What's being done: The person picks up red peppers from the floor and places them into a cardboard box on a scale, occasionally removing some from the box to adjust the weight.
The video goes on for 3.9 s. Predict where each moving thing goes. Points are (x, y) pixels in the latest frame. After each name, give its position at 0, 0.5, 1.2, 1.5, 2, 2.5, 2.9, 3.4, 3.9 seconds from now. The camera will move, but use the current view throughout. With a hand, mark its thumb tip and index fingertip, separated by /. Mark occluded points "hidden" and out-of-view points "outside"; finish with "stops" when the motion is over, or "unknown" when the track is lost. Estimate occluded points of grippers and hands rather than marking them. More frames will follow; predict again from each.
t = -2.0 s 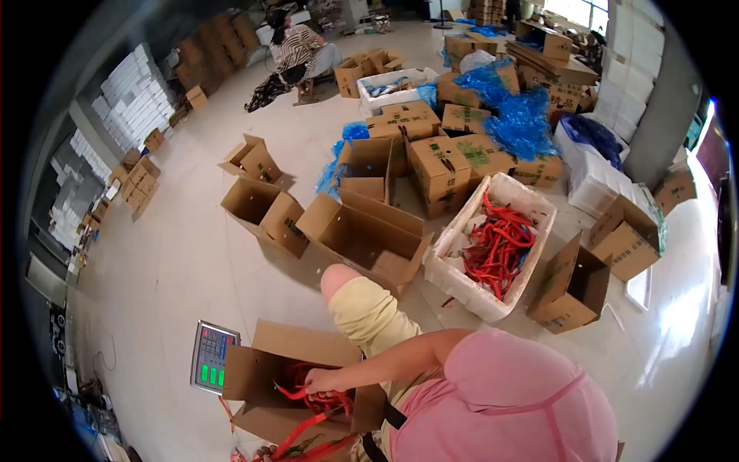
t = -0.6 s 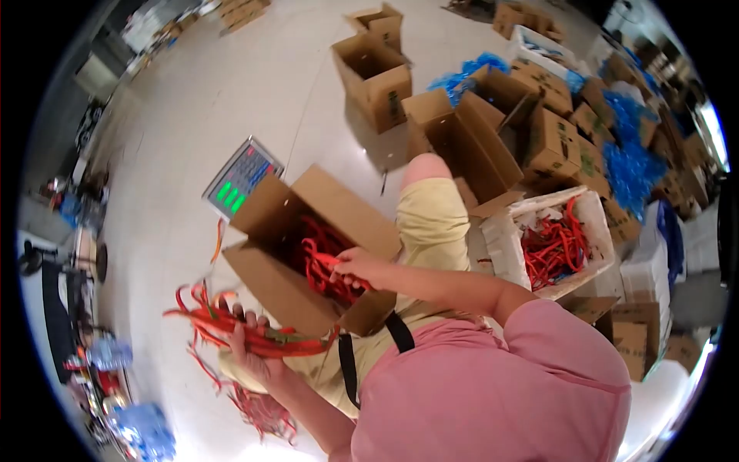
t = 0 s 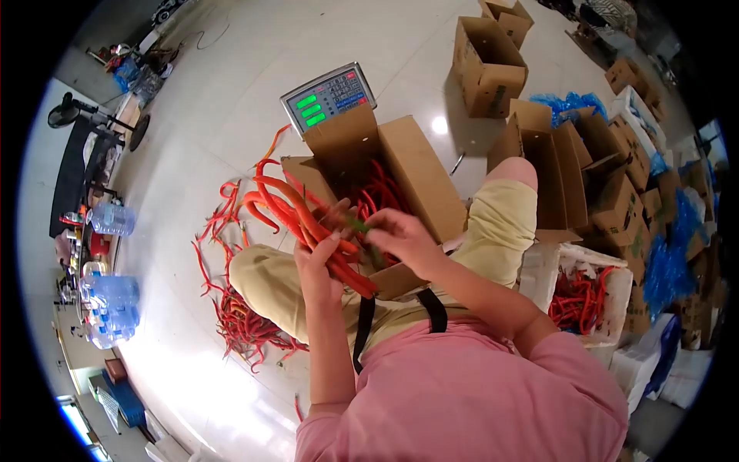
bunch of red peppers: (309, 231) (305, 233) (266, 262) (278, 254) (303, 257) (288, 261) hidden hidden hidden
hooked orange-red pepper: (291, 196) (291, 199) (376, 164) hidden hidden hidden hidden hidden hidden
long red pepper: hidden hidden (235, 242) (254, 237) (334, 220) hidden hidden hidden hidden
orange-red pepper: hidden hidden hidden hidden (327, 264) (304, 267) (360, 213) (353, 205) hidden
long red pepper with curled tip: hidden hidden hidden hidden hidden (260, 257) (304, 248) (284, 240) (421, 183)
left hand: (337, 238)/(326, 210) (335, 239)/(324, 208) (254, 250)/(251, 235) (269, 240)/(267, 227) (277, 235)/(278, 220) (260, 244)/(265, 233) (260, 240)/(262, 218) (270, 245)/(274, 235) (298, 284)/(282, 262)
right hand: (372, 233)/(367, 227) (371, 231)/(363, 222) (400, 210)/(395, 202) (369, 273)/(360, 239) (396, 242)/(384, 230) (364, 264)/(357, 224) (406, 228)/(394, 215) (376, 215)/(371, 197) (416, 156)/(408, 147)

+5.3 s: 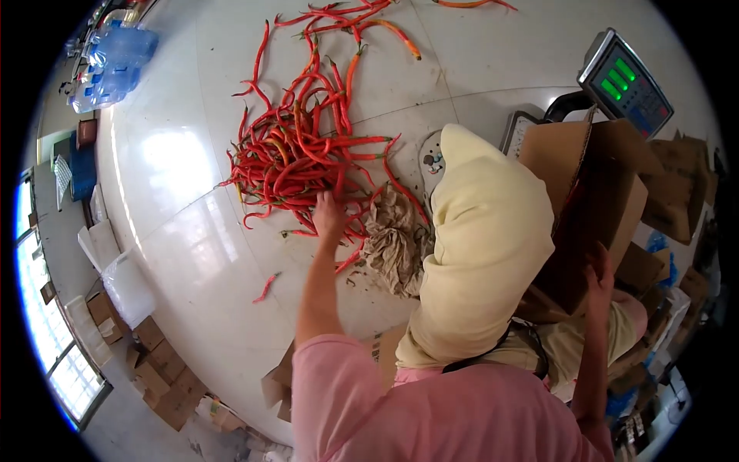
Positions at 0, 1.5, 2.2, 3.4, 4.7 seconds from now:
bunch of red peppers: (326, 192) (173, 203) (622, 389) (613, 376) (592, 367)
slender orange-red pepper: hidden hidden hidden (624, 372) (625, 315)
left hand: (338, 204)/(333, 195) (194, 186)/(189, 191) (628, 395)/(640, 371) (627, 380)/(643, 338) (618, 352)/(637, 326)
right hand: (590, 267)/(599, 244) (591, 286)/(603, 262) (614, 388)/(621, 377) (620, 372)/(630, 367) (624, 336)/(632, 311)

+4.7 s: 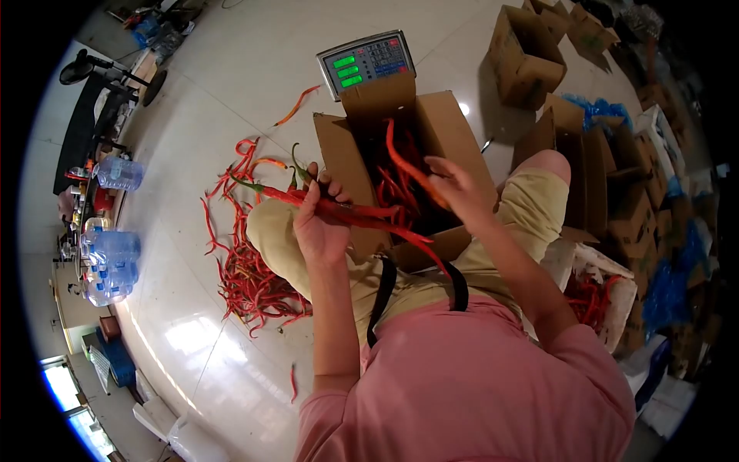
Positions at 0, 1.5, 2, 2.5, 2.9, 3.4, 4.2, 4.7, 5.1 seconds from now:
long red pepper: hidden (358, 209) (369, 180) (358, 174) (432, 169) (386, 187) hidden hidden hidden
long red pepper: hidden hidden hidden hidden hidden hidden (226, 170) (388, 165) hidden
left hand: (311, 186)/(313, 166) (340, 177)/(344, 168) (350, 173)/(356, 159) (349, 169)/(359, 158) (252, 143)/(258, 135) (314, 230)/(311, 227) (232, 205)/(224, 193) (255, 269)/(250, 264) (273, 273)/(256, 275)
right hand: (434, 178)/(428, 159) (444, 180)/(429, 166) (412, 218)/(403, 209) (417, 218)/(409, 210) (453, 193)/(445, 187) (404, 202)/(400, 195) (321, 163)/(320, 152) (379, 164)/(381, 158) (380, 183)/(382, 169)

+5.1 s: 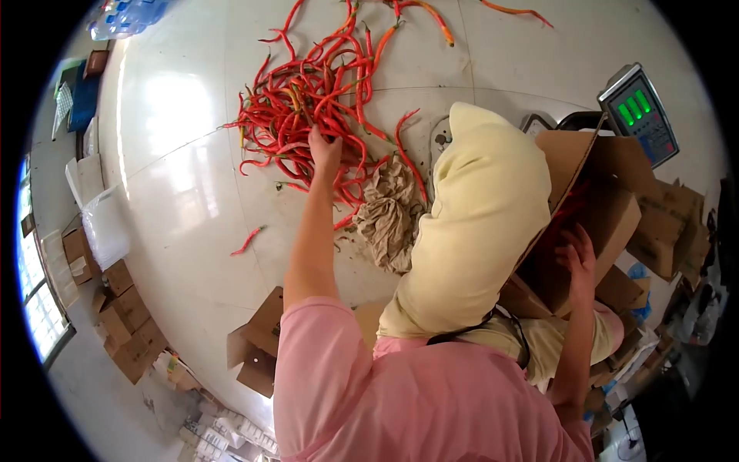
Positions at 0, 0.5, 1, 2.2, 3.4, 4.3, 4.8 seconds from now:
large bunch of red peppers: hidden hidden (337, 107) (424, 425) (589, 375) (619, 341) (615, 358)
long pointed red pepper: hidden hidden hidden hidden (683, 329) (646, 337) (600, 310)
orange-red pepper with green stem: hidden hidden hidden hidden (556, 391) (586, 367) (579, 379)
brownish-red pepper: hidden hidden hidden outside (584, 404) (629, 335) (623, 366)
left hand: (337, 138)/(313, 122) (333, 121)/(320, 113) (369, 96)/(323, 101) (459, 439)/(465, 339) (596, 388)/(619, 341) (614, 359)/(634, 319) (613, 373)/(644, 321)
right hand: (572, 245)/(578, 225) (565, 239)/(568, 225) (564, 240)/(570, 226) (589, 411)/(620, 374) (591, 303)/(588, 295) (637, 350)/(647, 331) (602, 322)/(604, 300)

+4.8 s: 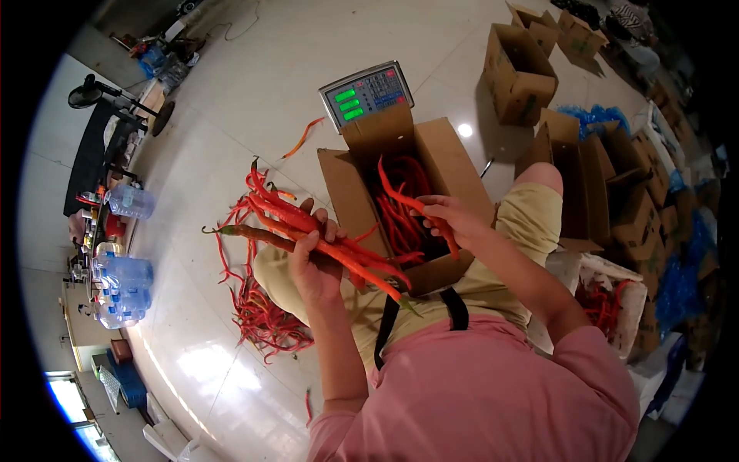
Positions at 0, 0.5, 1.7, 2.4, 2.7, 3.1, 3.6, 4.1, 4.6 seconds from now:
large bunch of red peppers: (309, 233) (344, 217) (370, 221) (373, 221) (362, 220) (358, 221) (381, 208) (426, 209) (340, 232)
orange-red pepper with green stem: (344, 261) (378, 245) (412, 207) hidden hidden hidden hidden hidden hidden
long arched red pepper: hidden hidden hidden (366, 200) (404, 180) (412, 175) (619, 260) hidden hidden
wavy red pepper with green stem: hidden hidden hidden hidden hidden (354, 207) (379, 200) (433, 200) (458, 183)
brownish-red pepper: (271, 238) (308, 222) (341, 212) (341, 218) (342, 220) (333, 220) (348, 205) (412, 220) (327, 241)
left hand: (317, 236)/(309, 203) (355, 225)/(349, 193) (381, 215)/(374, 191) (391, 218)/(388, 196) (388, 218)/(382, 196) (378, 215)/(368, 190) (390, 205)/(381, 173) (444, 236)/(446, 226) (351, 219)/(349, 201)
right hand: (427, 209)/(417, 200) (388, 238)/(376, 227) (436, 220)/(424, 202) (424, 217)/(411, 191) (437, 195)/(425, 189) (454, 192)/(438, 187) (633, 251)/(636, 245) (446, 221)/(443, 195) (471, 154)/(453, 148)

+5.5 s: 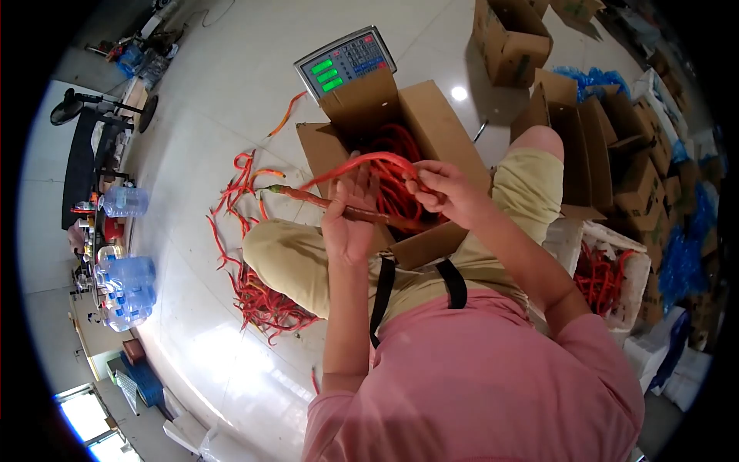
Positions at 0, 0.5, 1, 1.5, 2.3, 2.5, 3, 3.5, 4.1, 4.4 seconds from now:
thin curved red pepper: (375, 158) (689, 236) hidden hidden hidden hidden hidden hidden hidden hidden
brownish-red pepper: (341, 208) (335, 202) (384, 184) (391, 157) hidden hidden hidden hidden hidden hidden
red pepper with green stem: hidden hidden hidden hidden hidden hidden hidden (263, 301) (222, 325) (209, 286)
left hand: (339, 184)/(344, 162) (317, 180)/(317, 164) (371, 170)/(370, 152) (238, 289)/(237, 274) (277, 300)/(266, 299) (281, 305)/(270, 293) (291, 296)/(280, 275) (266, 299)/(263, 299) (216, 327)/(213, 318) (212, 302)/(214, 277)
right hand: (428, 171)/(412, 173) (677, 250)/(679, 237) (451, 227)/(450, 195) (412, 182)/(408, 172) (409, 205)/(403, 197) (407, 203)/(403, 195) (412, 206)/(412, 198) (406, 209)/(403, 202) (320, 217)/(312, 210) (280, 284)/(261, 277)

